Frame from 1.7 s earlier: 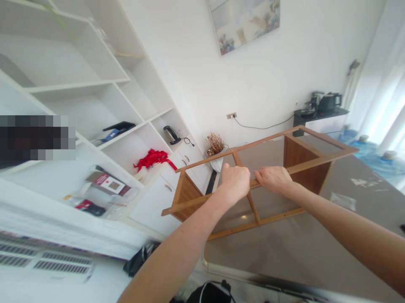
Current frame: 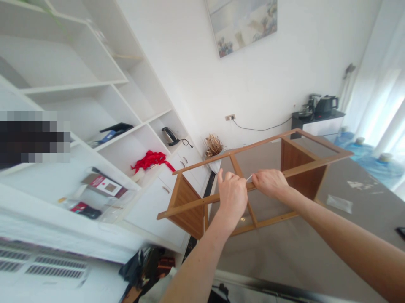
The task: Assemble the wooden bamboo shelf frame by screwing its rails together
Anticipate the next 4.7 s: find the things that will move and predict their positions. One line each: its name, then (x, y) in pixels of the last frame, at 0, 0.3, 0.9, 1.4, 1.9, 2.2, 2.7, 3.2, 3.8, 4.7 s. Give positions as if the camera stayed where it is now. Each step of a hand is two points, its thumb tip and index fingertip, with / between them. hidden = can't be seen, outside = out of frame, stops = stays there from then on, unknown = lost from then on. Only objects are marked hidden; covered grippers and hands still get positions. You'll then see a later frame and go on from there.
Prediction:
small silver hex key: (249, 178) (251, 180) (255, 181) (255, 191) (249, 185) (246, 181) (241, 176) (251, 179) hidden hidden
right hand: (254, 176)/(259, 183) (261, 170)/(264, 178) (262, 171)/(268, 179) (262, 171)/(267, 178) (263, 171)/(268, 179) (263, 171)/(268, 179) (263, 171)/(264, 174) (262, 168)/(261, 167) (261, 168)/(261, 170) (261, 169)/(264, 175)

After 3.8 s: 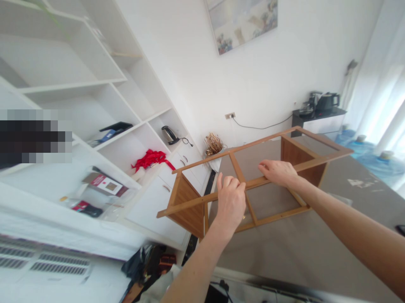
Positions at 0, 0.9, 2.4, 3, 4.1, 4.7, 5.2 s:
small silver hex key: hidden hidden (243, 188) (240, 174) hidden (241, 184) (247, 176)
left hand: (243, 188)/(247, 189) (243, 182)/(243, 188) (239, 183)/(241, 190) (242, 183)/(247, 187) (244, 187)/(248, 189) (238, 183)/(241, 187) (243, 183)/(251, 181)

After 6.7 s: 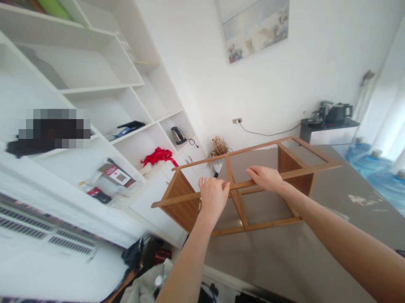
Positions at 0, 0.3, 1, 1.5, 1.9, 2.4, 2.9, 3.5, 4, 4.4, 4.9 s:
small silver hex key: (229, 182) (233, 176) (229, 186) (226, 186) (232, 178) (228, 190) (228, 187) (216, 177) (213, 180) (214, 179) (216, 177)
left hand: (227, 184)/(226, 191) (229, 183)/(234, 180) (228, 188)/(231, 187) (224, 184)/(226, 192) (227, 183)/(233, 182) (226, 189)/(232, 189) (226, 185)/(226, 194) (218, 178)/(219, 184) (214, 183)/(214, 183) (213, 181)/(213, 183) (216, 179)/(216, 181)
right hand: (248, 172)/(251, 179) (248, 171)/(250, 178) (247, 168)/(251, 178) (248, 171)/(251, 180) (252, 164)/(249, 172) (252, 164)/(253, 176) (251, 166)/(254, 177) (250, 173)/(248, 174) (230, 188)/(229, 191) (238, 192)/(241, 191) (234, 192)/(239, 199)

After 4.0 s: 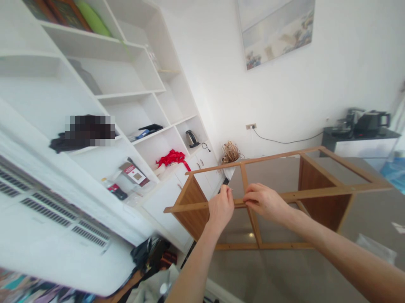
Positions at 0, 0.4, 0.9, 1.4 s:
right hand: (248, 201)/(247, 204) (258, 206)/(260, 205) (251, 204)/(257, 213) (254, 212)/(257, 216)

